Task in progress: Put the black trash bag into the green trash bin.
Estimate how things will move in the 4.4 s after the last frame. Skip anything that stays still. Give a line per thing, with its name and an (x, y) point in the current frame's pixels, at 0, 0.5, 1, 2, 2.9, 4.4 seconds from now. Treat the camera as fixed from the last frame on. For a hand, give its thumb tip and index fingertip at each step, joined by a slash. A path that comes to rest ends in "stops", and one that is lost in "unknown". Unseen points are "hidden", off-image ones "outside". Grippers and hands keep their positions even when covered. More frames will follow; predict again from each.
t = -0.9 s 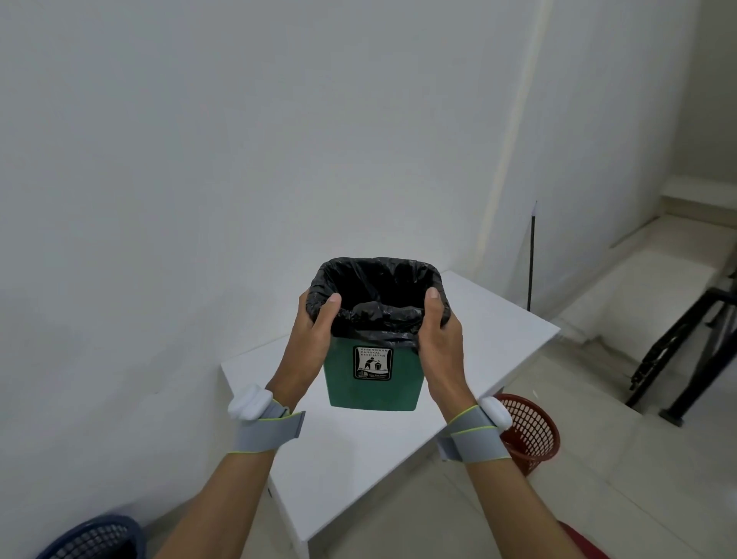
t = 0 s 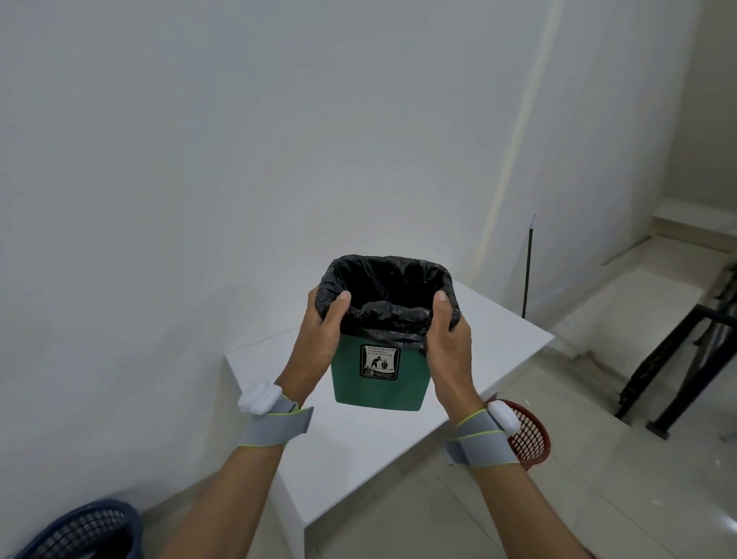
green trash bin lined with black bag: (386, 332) (279, 346) (276, 386) outside outside outside
left hand: (342, 294)/(339, 286) (248, 310)/(261, 298) (249, 363)/(267, 351) (191, 548)/(213, 511) outside outside
right hand: (436, 293)/(421, 295) (326, 324)/(339, 319) (311, 388)/(340, 375) outside/(308, 557) outside outside

